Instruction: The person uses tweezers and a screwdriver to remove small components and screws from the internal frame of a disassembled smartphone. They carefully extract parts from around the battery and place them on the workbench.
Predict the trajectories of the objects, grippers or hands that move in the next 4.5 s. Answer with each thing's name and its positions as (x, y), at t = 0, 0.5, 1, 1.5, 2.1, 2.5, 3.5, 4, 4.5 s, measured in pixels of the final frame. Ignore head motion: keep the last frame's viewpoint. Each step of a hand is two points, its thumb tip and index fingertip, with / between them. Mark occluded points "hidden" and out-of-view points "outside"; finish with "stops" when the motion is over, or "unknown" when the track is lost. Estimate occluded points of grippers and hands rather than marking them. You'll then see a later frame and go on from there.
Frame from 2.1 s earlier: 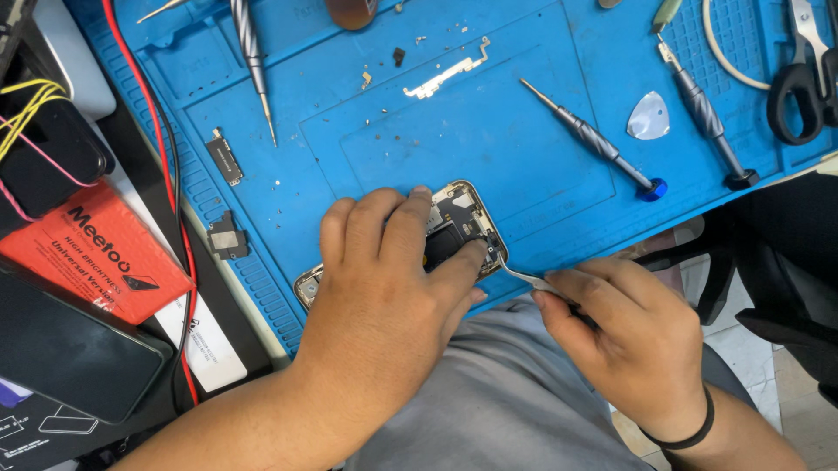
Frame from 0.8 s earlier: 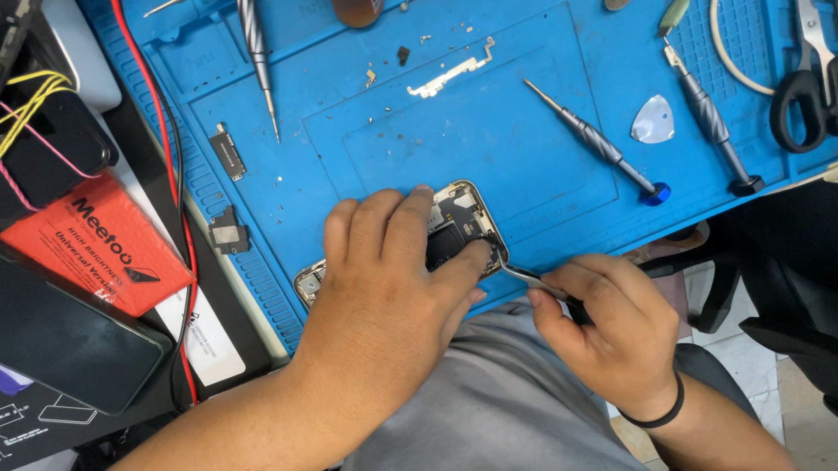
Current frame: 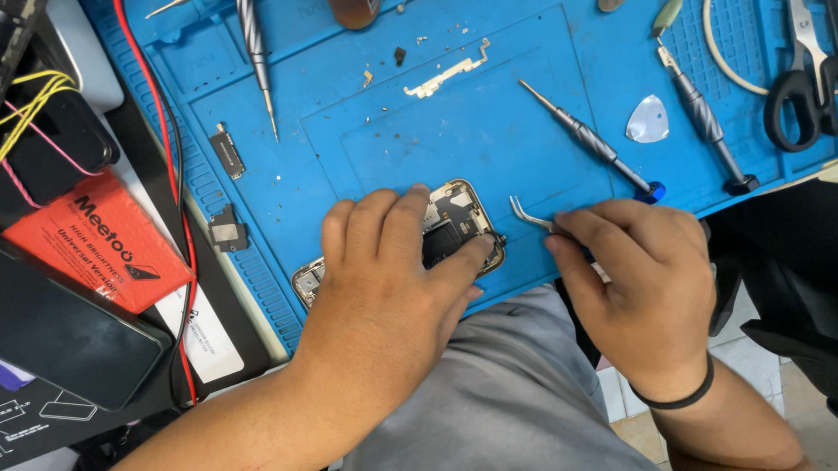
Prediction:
curved metal tweezers with black grip: (571, 235) (555, 244) (570, 233) (567, 231) (567, 231) (567, 223) (529, 292) (516, 300) (513, 304)
small black phone component: (501, 241) (498, 235) (532, 206) (544, 144) (559, 67) stops
left hand: (475, 295)/(486, 239) (471, 296)/(477, 243) (474, 292)/(476, 239) (471, 291)/(473, 238) (468, 285)/(470, 231) (468, 285)/(466, 230) (461, 283)/(459, 230) (459, 277)/(462, 231) (461, 284)/(463, 232)
right hand: (554, 241)/(565, 223) (506, 240)/(507, 212) (532, 206)/(547, 182) (568, 120)/(584, 72) (555, 226)/(576, 180) (559, 231)/(560, 209) (529, 295)/(534, 274) (511, 299)/(522, 292) (506, 304)/(520, 298)

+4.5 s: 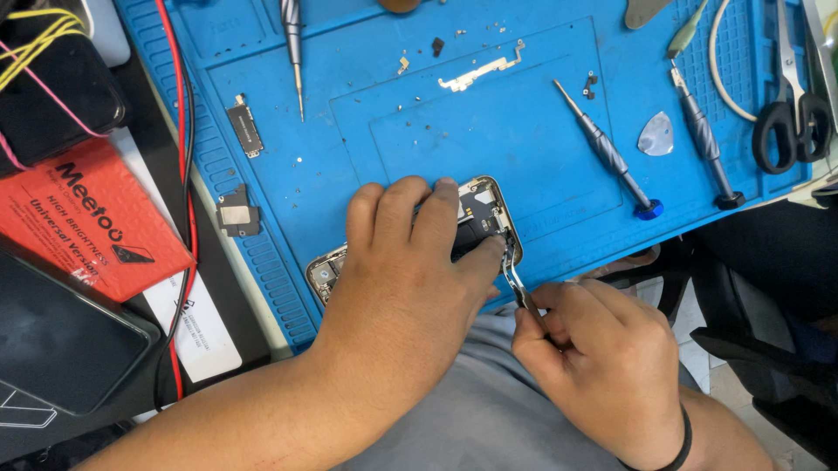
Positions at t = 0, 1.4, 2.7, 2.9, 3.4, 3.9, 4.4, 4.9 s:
curved metal tweezers with black grip: (534, 314) (535, 314) (537, 321) (538, 321) (537, 321) (586, 306) (561, 320) (565, 322)
right hand: (522, 313)/(538, 309) (528, 321)/(539, 309) (519, 311)/(540, 307) (521, 311)/(539, 306) (519, 311)/(535, 306) (581, 306)/(581, 287) (554, 313)/(548, 278) (543, 309)/(546, 270)

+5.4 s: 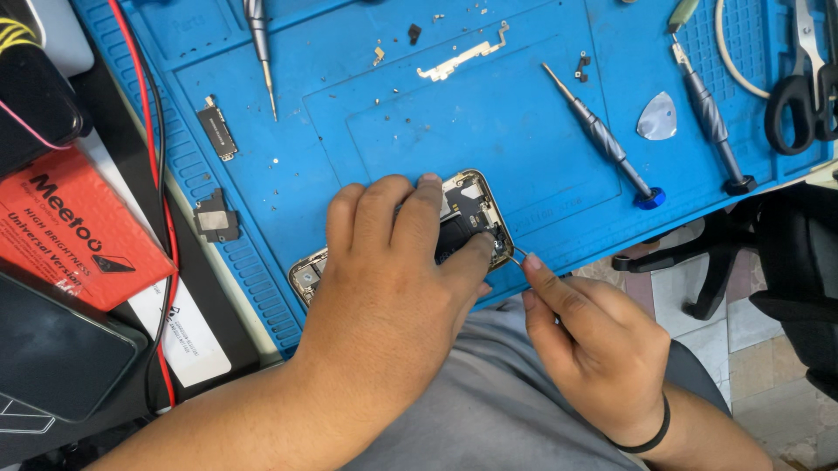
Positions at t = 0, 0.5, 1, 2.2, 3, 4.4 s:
curved metal tweezers with black grip: (553, 309) (560, 304) (581, 300) (664, 253) (575, 305) (586, 293)
opened smartphone: (401, 242) (401, 242) (401, 242) (401, 242) (384, 241) (389, 254)
left hand: (483, 293)/(485, 232) (482, 292)/(487, 230) (482, 289)/(489, 230) (487, 290)/(486, 240) (461, 261)/(468, 229) (427, 307)/(422, 224)
right hand: (528, 292)/(532, 258) (534, 289)/(537, 253) (565, 345)/(563, 258) (662, 285)/(654, 233) (531, 264)/(560, 260) (541, 255)/(570, 244)

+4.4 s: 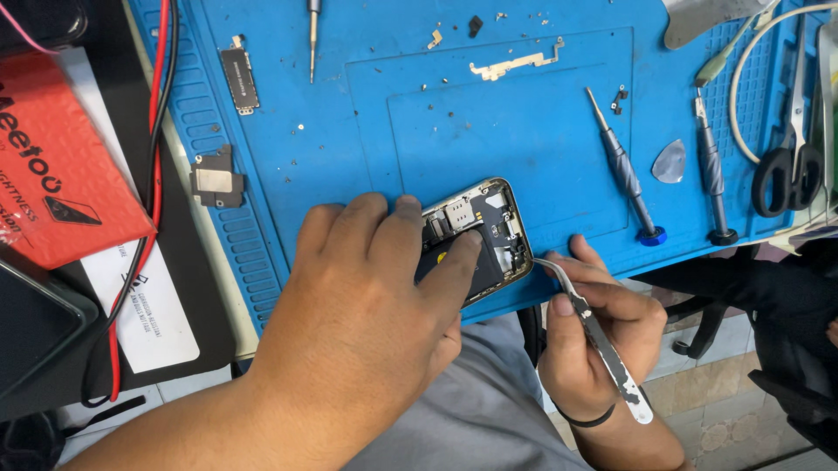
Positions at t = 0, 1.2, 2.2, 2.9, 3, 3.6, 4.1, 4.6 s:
curved metal tweezers with black grip: (601, 340) (558, 341) (584, 338) (590, 338) (594, 335) (604, 328) stops
opened smartphone: (419, 258) (431, 256) (436, 252) stops
left hand: (447, 324)/(467, 235) (457, 315)/(467, 251) (462, 323)/(475, 256) (460, 322)/(475, 257) (460, 322)/(474, 256) (461, 323)/(474, 259) stops
right hand: (562, 292)/(594, 288) (538, 295)/(569, 298) (553, 287)/(581, 288) (555, 287)/(582, 285) (557, 285)/(583, 282) stops

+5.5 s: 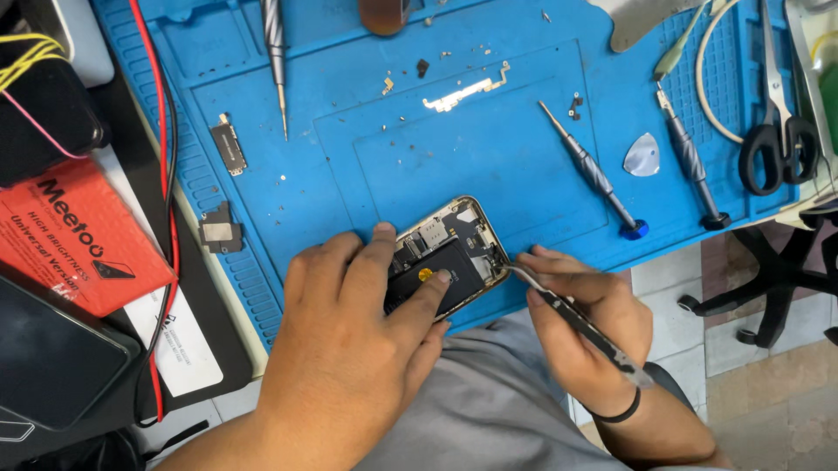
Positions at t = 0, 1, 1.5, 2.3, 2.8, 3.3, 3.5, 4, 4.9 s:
curved metal tweezers with black grip: (581, 323) (550, 288) (549, 286) (535, 293) (535, 291) (531, 294) (549, 287) (552, 294) (530, 309)
right hand: (535, 285)/(557, 275) (508, 244)/(532, 238) (504, 249)/(522, 243) (502, 246)/(519, 242) (501, 243)/(522, 241) (502, 247)/(516, 241) (507, 243)/(527, 238) (512, 246)/(535, 244) (502, 258)/(518, 255)

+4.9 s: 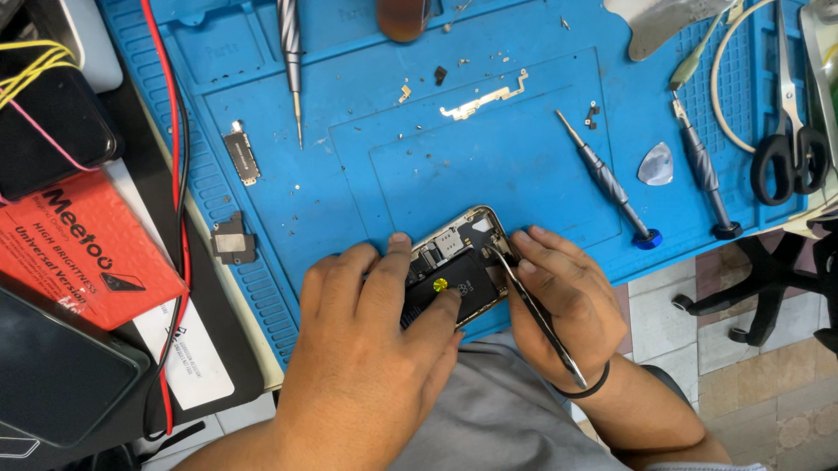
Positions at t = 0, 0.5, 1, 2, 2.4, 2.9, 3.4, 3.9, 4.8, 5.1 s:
curved metal tweezers with black grip: (541, 318) (539, 319) (539, 319) (547, 317) (553, 316) (537, 320) (562, 312) (573, 294) (572, 302) (572, 302)
right hand: (513, 267)/(530, 264) (513, 267)/(528, 266) (512, 266)/(531, 269) (516, 266)/(534, 264) (517, 262)/(542, 264) (511, 266)/(530, 267) (519, 260)/(548, 262) (523, 254)/(549, 252) (526, 259)/(549, 261) (525, 263)/(548, 260)

